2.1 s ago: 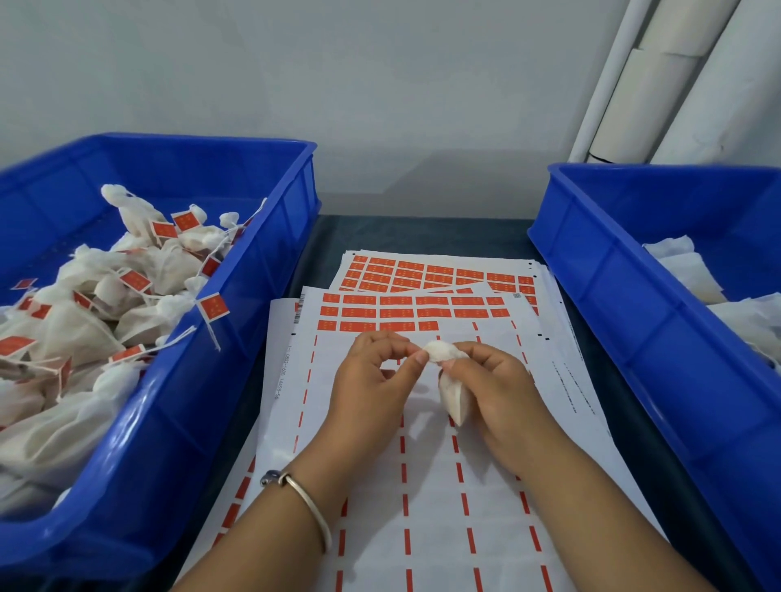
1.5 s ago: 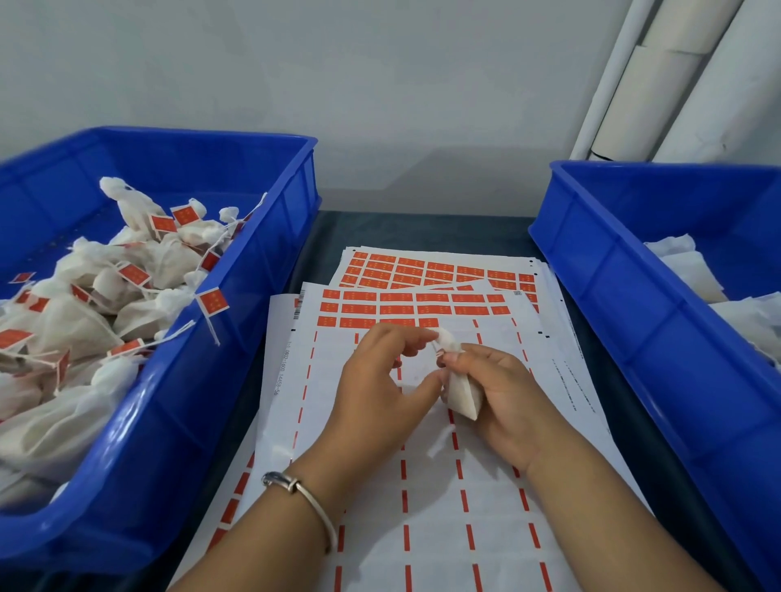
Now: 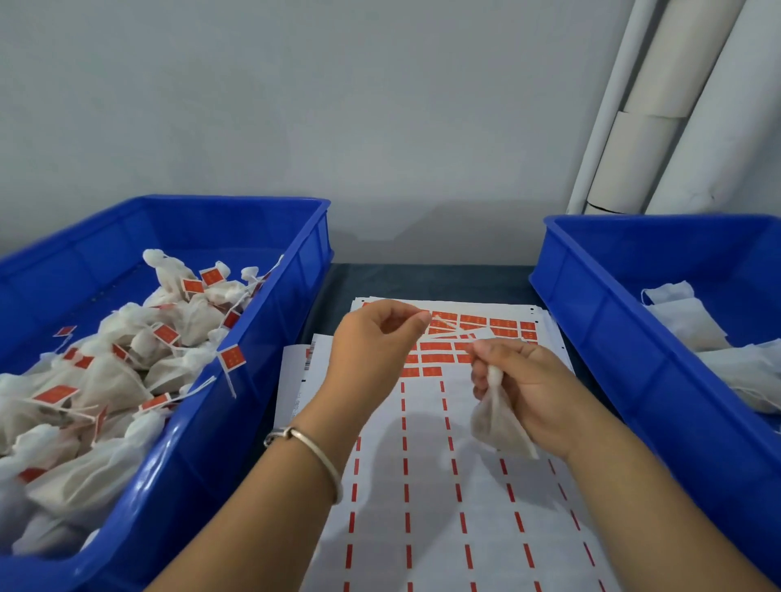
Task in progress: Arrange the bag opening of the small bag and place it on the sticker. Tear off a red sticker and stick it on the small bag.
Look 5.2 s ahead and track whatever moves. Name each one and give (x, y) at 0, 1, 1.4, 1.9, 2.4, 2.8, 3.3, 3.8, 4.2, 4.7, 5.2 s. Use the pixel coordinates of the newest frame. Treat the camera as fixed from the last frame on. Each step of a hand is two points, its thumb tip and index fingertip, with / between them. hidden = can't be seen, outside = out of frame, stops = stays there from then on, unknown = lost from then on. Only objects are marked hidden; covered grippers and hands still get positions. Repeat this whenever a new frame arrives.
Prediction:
small white drawstring bag: (500, 421) (490, 433) (490, 433) (489, 433) (489, 433) (473, 414) (481, 421) (482, 425) (479, 431) stops
red label sticker: (425, 371) (425, 371) (435, 372) (439, 372) (411, 350) (428, 333) (492, 350) (500, 355) (509, 364) (509, 368) (520, 370)
left hand: (431, 313)/(429, 317) (447, 382)/(434, 359) (445, 371)/(439, 358) (442, 364)/(433, 372) (403, 339)/(407, 354) (407, 325)/(420, 332) (470, 344)/(491, 350) (483, 342)/(500, 349) (483, 348)/(499, 352) (486, 350)/(506, 358) (513, 366)/(527, 366)
right hand: (472, 348)/(458, 353) (479, 364)/(469, 372) (479, 364)/(466, 372) (479, 364)/(465, 370) (475, 364)/(468, 367) (469, 363)/(473, 370) (493, 353)/(501, 354) (509, 341)/(514, 343) (514, 341)/(517, 347) (511, 341)/(514, 345) (515, 337)/(513, 341)

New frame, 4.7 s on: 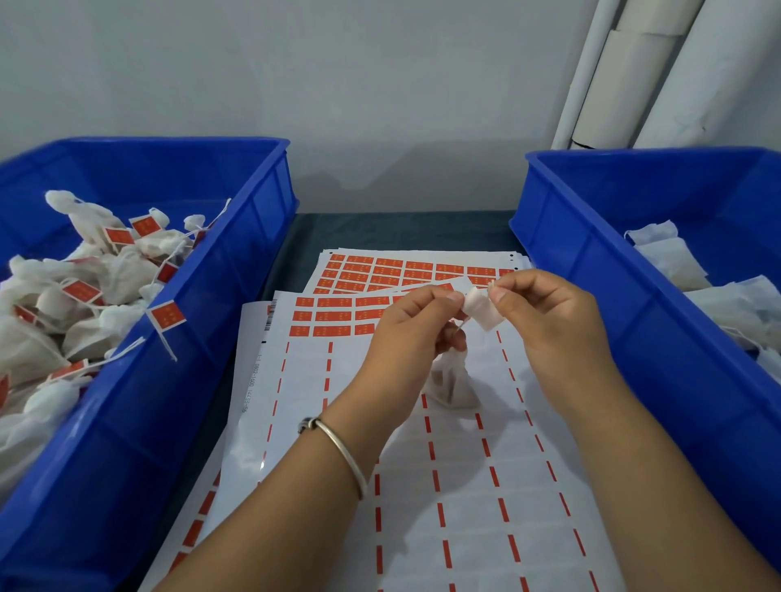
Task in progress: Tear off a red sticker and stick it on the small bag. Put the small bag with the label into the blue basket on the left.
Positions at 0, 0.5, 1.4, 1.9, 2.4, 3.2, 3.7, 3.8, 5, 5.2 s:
small white drawstring bag: (451, 382) (452, 385) (450, 372) (465, 365) (462, 368) (132, 172) outside outside outside outside
red label sticker: (482, 309) (494, 310) (474, 303) (496, 290) (486, 294) (86, 5) outside outside outside outside
small white drawstring bag: (719, 309) (719, 309) (719, 309) (719, 309) (719, 309) (719, 309) (719, 309) (719, 309) (719, 309) (698, 301)
left hand: (460, 295)/(482, 302) (489, 310)/(504, 308) (474, 303)/(475, 302) (483, 315)/(484, 312) (481, 305)/(485, 311) (60, 40)/(72, 43) outside outside (479, 439)/(467, 391) (477, 436)/(465, 381)
right hand: (487, 284)/(490, 287) (492, 280)/(489, 283) (468, 304)/(490, 268) (496, 282)/(517, 256) (491, 283)/(505, 258) (455, 320)/(443, 315) (429, 341)/(417, 338) (431, 347)/(420, 344) (769, 312)/(730, 294) (691, 320)/(679, 291)

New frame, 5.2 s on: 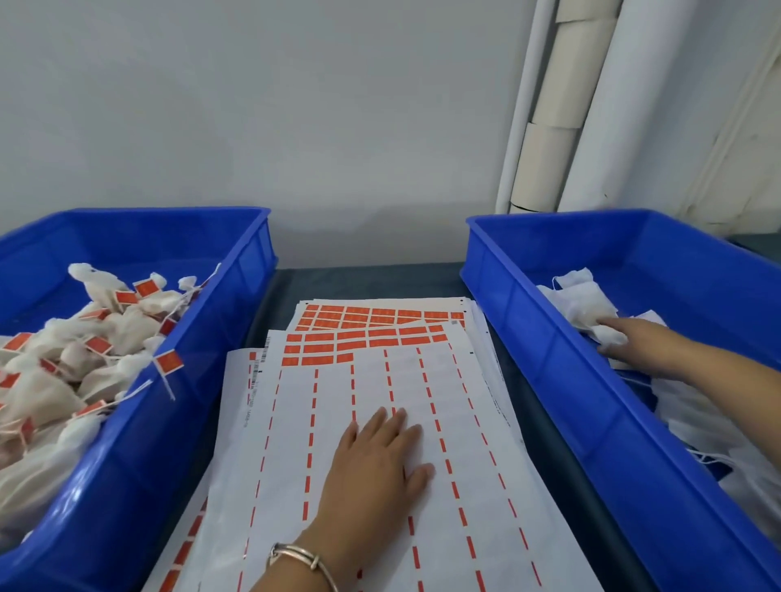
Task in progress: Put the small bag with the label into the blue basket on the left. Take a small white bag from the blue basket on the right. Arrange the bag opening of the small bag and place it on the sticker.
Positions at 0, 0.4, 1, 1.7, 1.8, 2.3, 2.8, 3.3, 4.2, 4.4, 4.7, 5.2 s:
small white drawstring bag: (610, 333) (582, 326) (525, 276) (362, 417) (365, 417) (368, 428) (370, 436) (361, 428) (367, 442) (373, 441) (389, 448) (421, 413)
left hand: (429, 453)/(420, 409) (433, 453)/(420, 409) (419, 431)/(413, 401) (357, 382)/(352, 379) (364, 386)/(355, 380) (380, 397)/(379, 395) (383, 402)/(377, 402) (381, 394)/(376, 403) (373, 390)/(376, 386) (372, 386)/(375, 382) (316, 363)/(324, 358) (325, 371)/(330, 373)
right hand: (597, 349)/(590, 326) (566, 339)/(566, 334) (510, 258)/(511, 251) (350, 405)/(345, 387) (357, 391)/(350, 379) (365, 392)/(357, 381) (375, 416)/(367, 402) (417, 376)/(413, 377) (334, 440)/(348, 367) (331, 443)/(333, 384) (351, 429)/(348, 444) (401, 383)/(394, 390)

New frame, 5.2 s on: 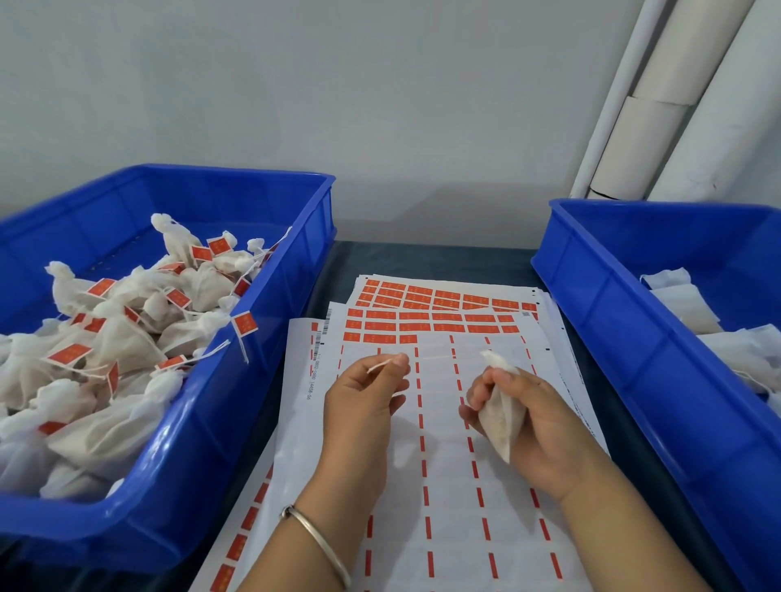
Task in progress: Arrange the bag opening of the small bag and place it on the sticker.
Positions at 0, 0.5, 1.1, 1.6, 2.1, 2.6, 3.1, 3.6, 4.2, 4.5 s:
small white drawstring bag: (500, 409) (492, 399) (466, 445) (466, 419) (463, 409) (464, 409) (474, 430) (479, 426) (486, 433) (486, 456)
left hand: (400, 351)/(405, 354) (464, 396)/(469, 408) (457, 385)/(471, 389) (443, 376)/(459, 389) (437, 375)/(453, 392) (442, 396)/(449, 380) (446, 387)/(442, 383) (467, 394)/(474, 379) (409, 361)/(414, 365) (414, 360)/(415, 363)
right hand: (490, 375)/(480, 381) (462, 383)/(455, 362) (434, 417)/(418, 414) (436, 407)/(454, 402) (440, 398)/(442, 392) (446, 394)/(448, 394) (451, 384)/(435, 377) (458, 382)/(440, 380) (445, 399)/(437, 379) (440, 421)/(425, 389)

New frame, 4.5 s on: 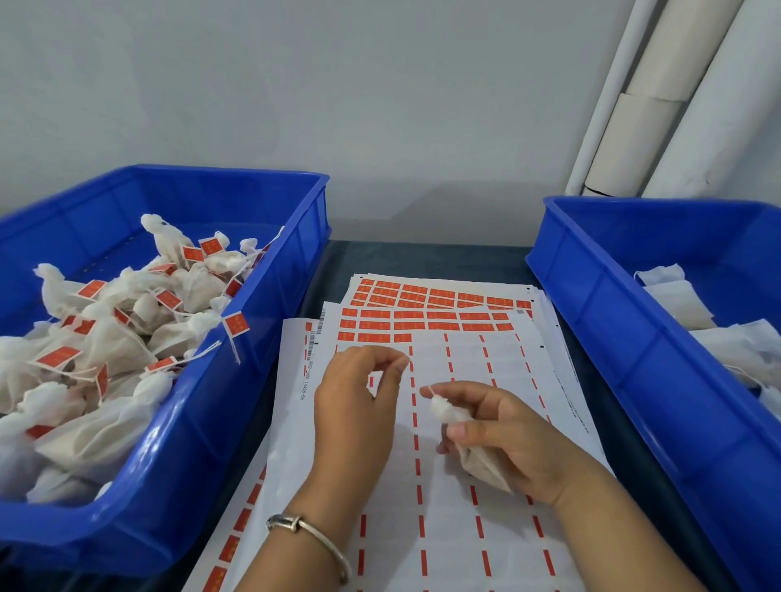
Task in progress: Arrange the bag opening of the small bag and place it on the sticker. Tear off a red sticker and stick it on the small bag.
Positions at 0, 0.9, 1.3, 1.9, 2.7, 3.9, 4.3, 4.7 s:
small white drawstring bag: (478, 454) (466, 384) (455, 395) (455, 398) (454, 396) (446, 379) stops
red label sticker: (392, 338) (392, 338) (392, 338) (403, 332) (400, 333) (428, 300) (453, 303) (465, 308)
left hand: (406, 359)/(407, 362) (414, 333)/(398, 310) (420, 349)/(403, 322) (416, 339)/(409, 336) (410, 330)/(399, 327) (412, 298)/(421, 296) (442, 304)/(450, 302) (448, 310)/(459, 310)
right hand: (433, 420)/(418, 388) (447, 310)/(431, 317) (446, 331)/(428, 336) (439, 335)/(423, 338) (438, 334)/(424, 337) (442, 313)/(447, 308) (456, 304)/(462, 298) (475, 290)/(474, 294)

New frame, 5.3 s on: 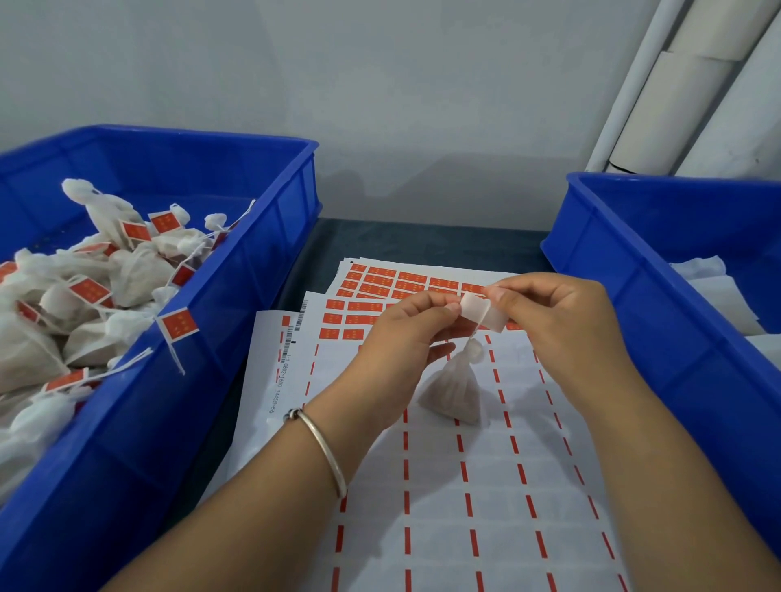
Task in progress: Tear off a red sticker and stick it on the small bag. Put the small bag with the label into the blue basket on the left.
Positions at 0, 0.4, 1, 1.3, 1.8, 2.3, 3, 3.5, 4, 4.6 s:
small white drawstring bag: (453, 391) (458, 390) (453, 392) (452, 388) (449, 384) (451, 382) (375, 224) (197, 228) (184, 233) (166, 240)
red label sticker: (483, 311) (492, 314) (494, 324) (483, 322) (472, 306) (478, 317) (361, 104) hidden hidden (148, 210)
left hand: (458, 305)/(470, 304) (475, 312)/(490, 310) (502, 333)/(509, 310) (482, 312)/(487, 297) (464, 296)/(469, 296) (477, 312)/(475, 311) (336, 99)/(339, 101) (201, 213)/(184, 208) (242, 168)/(238, 196) (483, 457)/(476, 423)
right hand: (486, 284)/(490, 288) (492, 282)/(491, 294) (493, 281)/(489, 289) (483, 285)/(478, 287) (472, 306)/(484, 264) (473, 306)/(475, 303) (460, 335)/(462, 297) (448, 417)/(440, 384) (606, 337)/(592, 315) outside

